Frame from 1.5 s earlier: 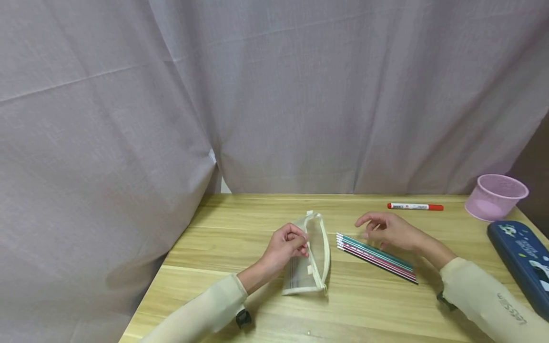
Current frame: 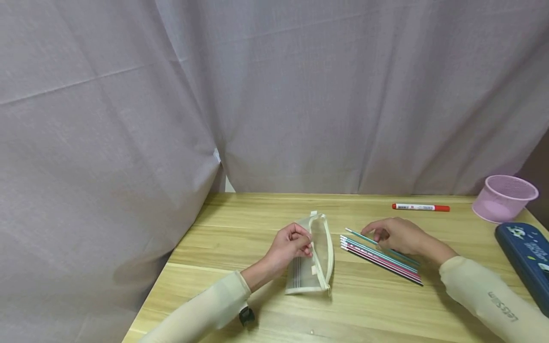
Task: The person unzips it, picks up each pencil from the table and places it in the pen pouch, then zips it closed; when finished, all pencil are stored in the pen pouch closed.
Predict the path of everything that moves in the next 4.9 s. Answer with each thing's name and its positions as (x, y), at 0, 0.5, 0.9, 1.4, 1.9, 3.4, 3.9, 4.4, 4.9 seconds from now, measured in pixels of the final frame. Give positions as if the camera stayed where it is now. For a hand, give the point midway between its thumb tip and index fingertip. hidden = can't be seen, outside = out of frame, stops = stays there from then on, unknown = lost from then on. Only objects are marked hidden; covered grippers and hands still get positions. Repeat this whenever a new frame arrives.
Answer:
teal striped pencil: (382, 246) (381, 245) (366, 238) (345, 231) (330, 244) (322, 248) hidden hidden hidden
right hand: (378, 240) (377, 238) (367, 227) (353, 218) (340, 233) (330, 239) (341, 231) (367, 225) (380, 239)

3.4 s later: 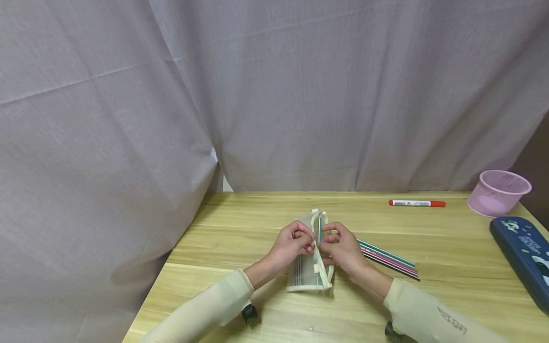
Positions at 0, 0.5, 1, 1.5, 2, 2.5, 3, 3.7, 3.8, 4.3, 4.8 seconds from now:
teal striped pencil: (377, 250) (377, 250) (377, 250) (377, 250) (377, 250) (380, 248) (382, 247) (375, 235) (371, 234) (349, 225) (332, 242)
right hand: (328, 236) (339, 228) (364, 222) (378, 235) (380, 241) (380, 243) (382, 244) (377, 228) (373, 225) (357, 216) (340, 236)

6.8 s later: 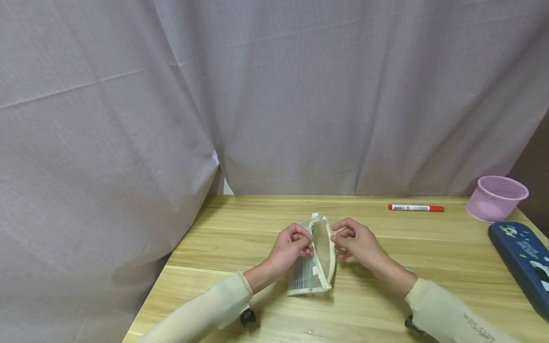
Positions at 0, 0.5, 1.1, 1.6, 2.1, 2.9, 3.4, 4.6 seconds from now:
teal striped pencil: (377, 257) (377, 257) (377, 257) (377, 255) (380, 250) (355, 236) (335, 239) (318, 251)
right hand: (340, 234) (370, 230) (377, 247) (378, 249) (380, 246) (360, 228) (344, 233) (326, 247)

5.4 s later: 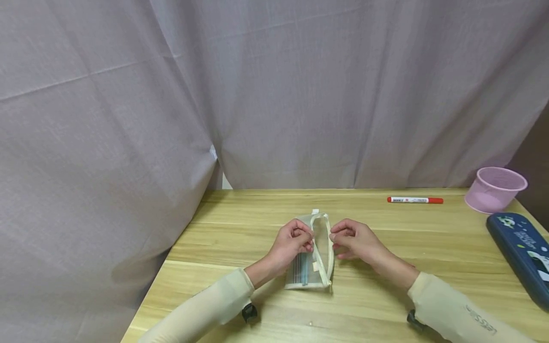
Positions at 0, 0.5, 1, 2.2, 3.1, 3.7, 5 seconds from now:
red striped pencil: (377, 252) (377, 252) (377, 252) (379, 246) (380, 245) (351, 237) (324, 246)
right hand: (338, 234) (369, 226) (379, 235) (379, 244) (380, 242) (354, 232) (331, 242)

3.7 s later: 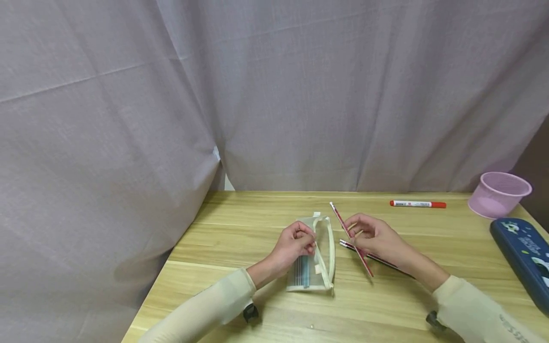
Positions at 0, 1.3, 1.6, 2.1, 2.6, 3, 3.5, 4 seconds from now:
red striped pencil: (353, 240) (326, 249) (322, 253) (316, 258) (313, 261) stops
right hand: (356, 235) (332, 245) (329, 247) (328, 249) (360, 236) (383, 239) (381, 248) (381, 249)

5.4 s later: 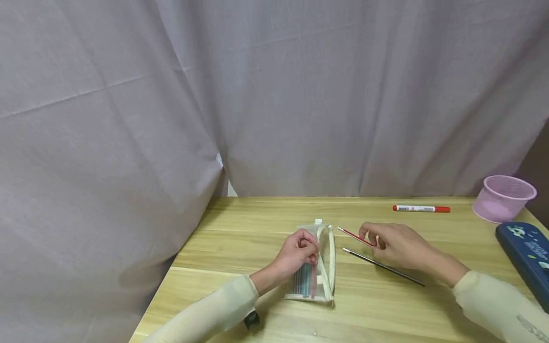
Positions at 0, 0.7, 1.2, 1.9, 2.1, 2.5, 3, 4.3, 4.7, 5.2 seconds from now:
red striped pencil: (376, 246) (347, 243) (334, 251) (329, 257) (326, 260) (323, 261) (321, 263) hidden hidden hidden
black striped pencil: (383, 267) (383, 267) (383, 267) (383, 267) (383, 267) (383, 267) (383, 267) (383, 269) (383, 269) (361, 251)
right hand: (376, 244) (353, 239) (342, 248) (337, 251) (336, 252) (337, 252) (367, 244) (380, 264) (381, 263) (365, 241)

